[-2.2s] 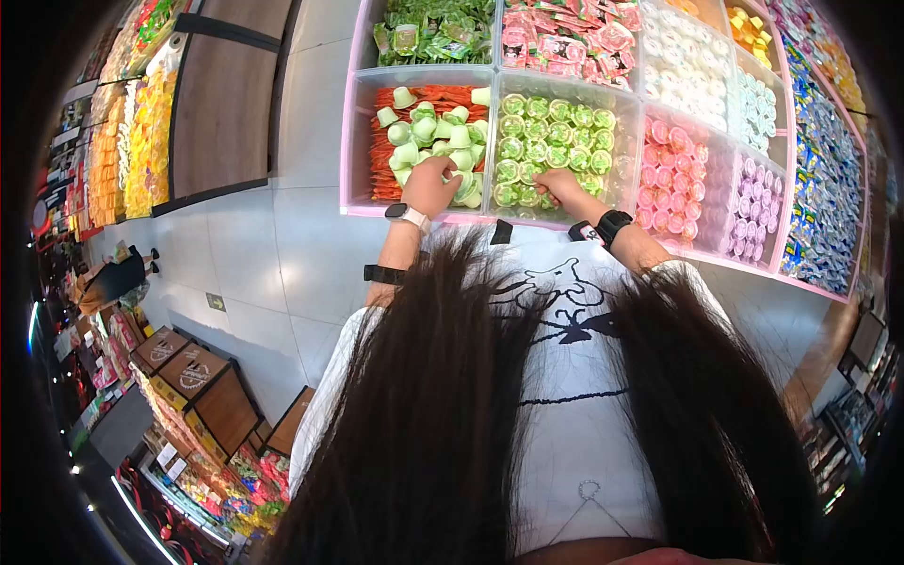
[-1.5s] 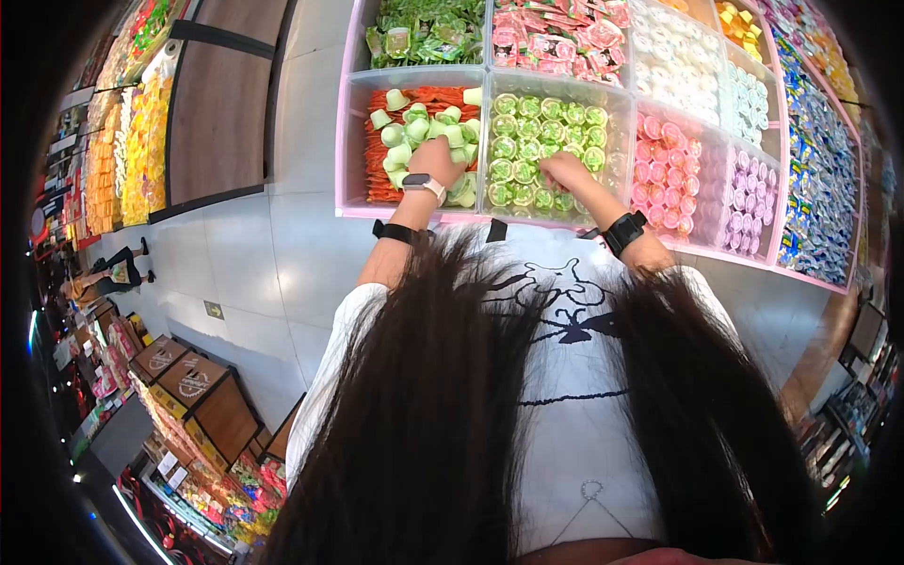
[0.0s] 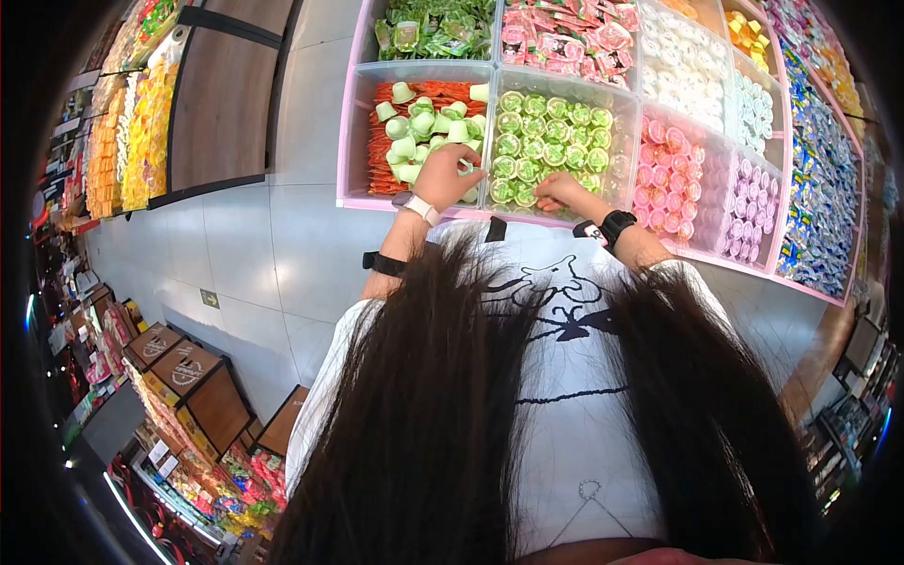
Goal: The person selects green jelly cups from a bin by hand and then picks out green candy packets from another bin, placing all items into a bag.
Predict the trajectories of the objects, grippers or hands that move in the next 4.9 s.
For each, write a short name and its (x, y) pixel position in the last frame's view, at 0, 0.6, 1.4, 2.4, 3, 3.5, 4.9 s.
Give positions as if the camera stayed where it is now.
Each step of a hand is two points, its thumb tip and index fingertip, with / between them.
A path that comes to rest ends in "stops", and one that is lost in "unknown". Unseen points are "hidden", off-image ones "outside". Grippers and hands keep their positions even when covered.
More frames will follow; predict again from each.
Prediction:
green jelly cup: hidden (459, 134) (507, 146) (566, 189) (567, 202) hidden hidden
green jelly cup: hidden hidden hidden (468, 179) (468, 182) (527, 178) (567, 200)
left hand: (483, 174)/(475, 161) (460, 180)/(459, 154) (498, 152)/(502, 140) (455, 187)/(452, 175) (469, 196)/(469, 173) (529, 195)/(528, 165) (489, 179)/(484, 162)
right hand: (534, 192)/(538, 192) (550, 193)/(555, 203) (521, 155)/(524, 150) (558, 180)/(561, 181) (569, 194)/(575, 199) (527, 182)/(517, 167) (555, 203)/(559, 201)

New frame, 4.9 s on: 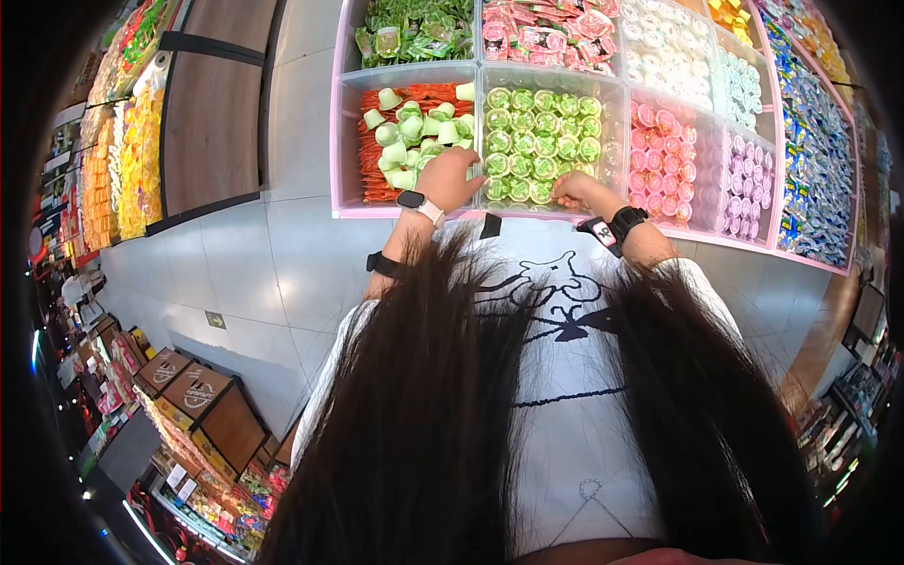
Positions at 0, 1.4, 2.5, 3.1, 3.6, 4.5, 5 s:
green jelly cup: hidden (527, 171) (573, 183) hidden hidden hidden hidden
green jelly cup: hidden hidden hidden (464, 176) (492, 170) (580, 182) hidden
left hand: (481, 177)/(474, 161) (524, 191)/(528, 152) (480, 174)/(472, 163) (462, 175)/(459, 158) (490, 181)/(490, 159) (488, 177)/(482, 157) (455, 177)/(446, 163)
right hand: (549, 195)/(553, 193) (521, 182)/(519, 156) (567, 173)/(571, 175) (574, 176)/(590, 174) (537, 147)/(533, 168) (576, 194)/(576, 187) (563, 195)/(580, 199)

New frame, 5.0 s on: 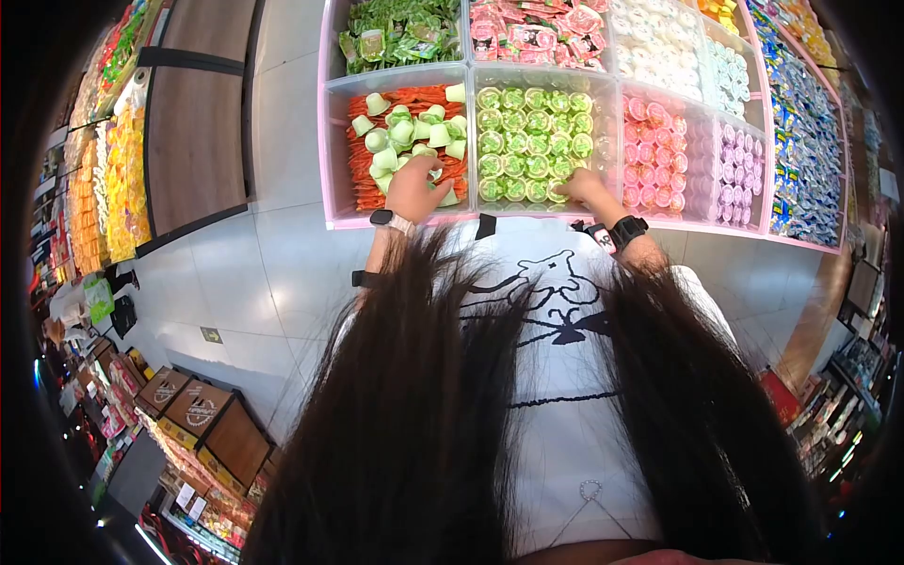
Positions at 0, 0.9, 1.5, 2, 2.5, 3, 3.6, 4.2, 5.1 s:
green jelly cup: (455, 92) (459, 96) (488, 147) (582, 163) hidden hidden hidden hidden hidden
green jelly cup: hidden hidden hidden hidden (436, 115) (436, 115) (468, 127) (501, 141) (578, 187)
left hand: (449, 182)/(439, 167) (465, 113)/(461, 91) (492, 160)/(490, 133) (531, 181)/(532, 157) (497, 168)/(490, 150) (464, 164)/(456, 148) (458, 137)/(461, 116) (513, 156)/(493, 161) (459, 170)/(452, 174)
right hand: (556, 192)/(572, 194) (572, 168)/(578, 168) (512, 157)/(514, 127) (583, 175)/(586, 162) (587, 166)/(586, 159) (586, 167)/(587, 156) (591, 150)/(600, 147) (515, 177)/(511, 136) (575, 197)/(584, 189)

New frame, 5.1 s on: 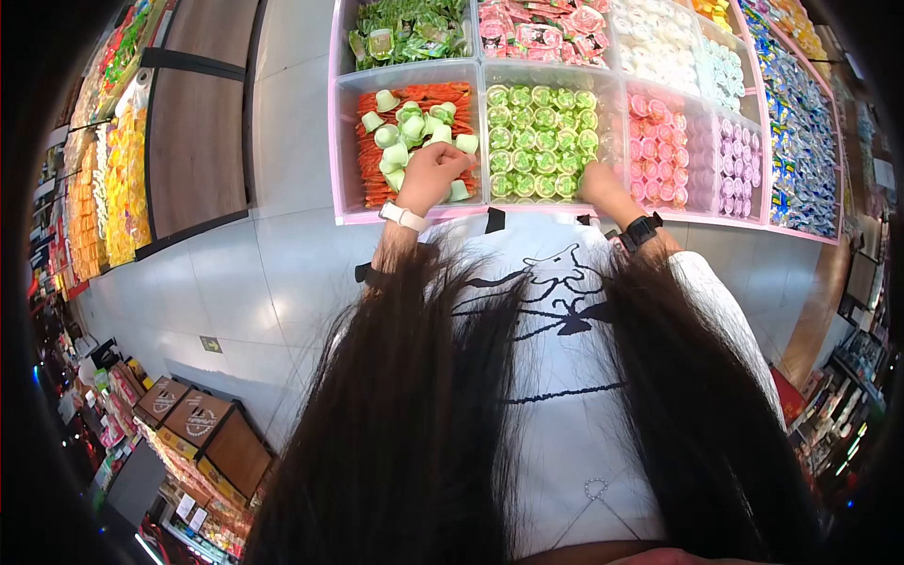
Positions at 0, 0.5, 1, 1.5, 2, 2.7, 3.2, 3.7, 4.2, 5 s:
left hand: (471, 159)/(464, 164) (463, 157)/(457, 165) (463, 156)/(458, 160) (459, 155)/(452, 160) (428, 168)/(413, 167) (433, 174)/(420, 171) (432, 168)/(419, 164) (421, 172)/(408, 169) (419, 173)/(408, 170) (426, 177)/(413, 177)
right hand: (581, 191)/(589, 183) (589, 177)/(590, 174) (588, 179)/(588, 172) (585, 184)/(587, 171) (592, 179)/(592, 173) (586, 180)/(589, 179) (596, 165)/(595, 156) (591, 172)/(591, 164) (594, 160)/(592, 160) (598, 154)/(599, 154)

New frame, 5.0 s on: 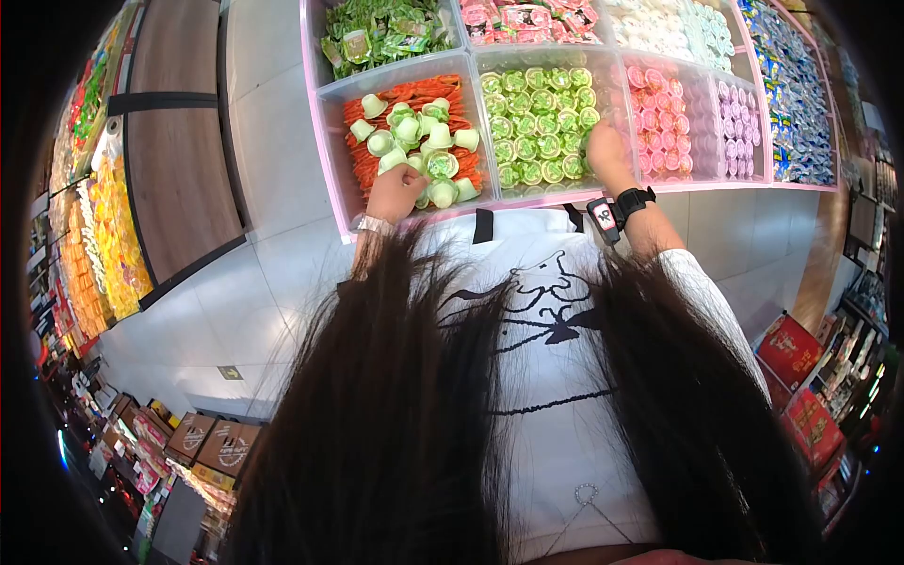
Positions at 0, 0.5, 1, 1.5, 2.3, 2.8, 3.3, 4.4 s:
green jelly cup: hidden hidden hidden hidden hidden hidden (447, 169) (531, 99)
right hand: (600, 130)/(601, 130) (600, 156)/(600, 157) (595, 161)/(597, 161) (596, 162)/(598, 161) (606, 161)/(606, 161) (601, 169)/(604, 168) (632, 143)/(634, 138) (543, 97)/(539, 94)

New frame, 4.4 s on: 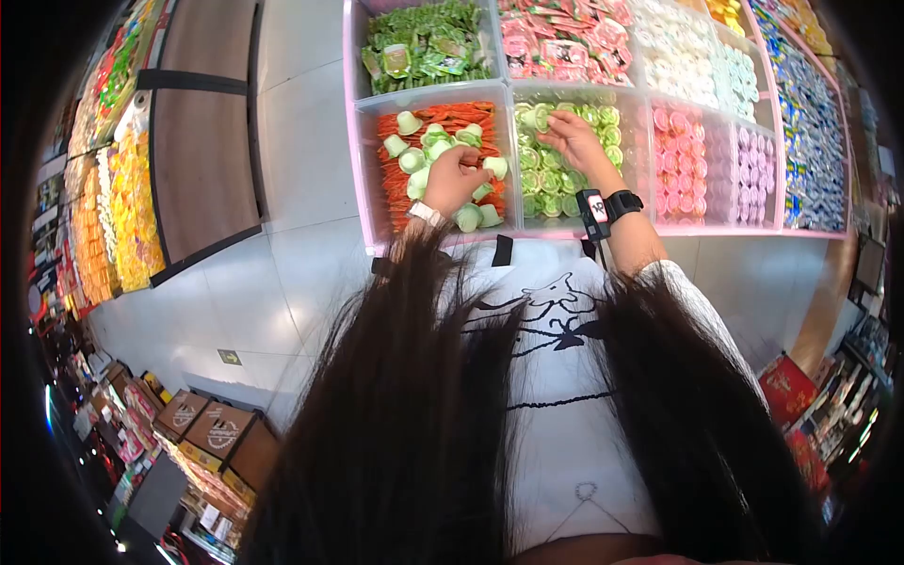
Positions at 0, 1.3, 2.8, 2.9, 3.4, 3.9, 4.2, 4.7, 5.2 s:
green jelly cup: (494, 167) (503, 166) hidden hidden (528, 138) (528, 138) (528, 138) (528, 138) hidden
green jelly cup: hidden hidden (491, 153) (504, 169) (545, 165) (531, 166) stops
green jelly cup: hidden hidden hidden hidden hidden (481, 192) (481, 190) (485, 188) (549, 144)
left hand: (489, 174)/(476, 156) (497, 179)/(497, 157) (498, 152)/(488, 159) (511, 164)/(504, 175) (486, 184)/(477, 168) (481, 204)/(479, 181) (482, 202)/(478, 180) (485, 199)/(480, 177) (521, 182)/(519, 143)
right hand: (552, 118)/(549, 114) (517, 166)/(519, 164) (520, 165)/(524, 144) (517, 180)/(516, 158) (552, 169)/(557, 161) (535, 167)/(538, 160) (532, 163)/(541, 160) (545, 157)/(557, 155) (560, 144)/(562, 140)

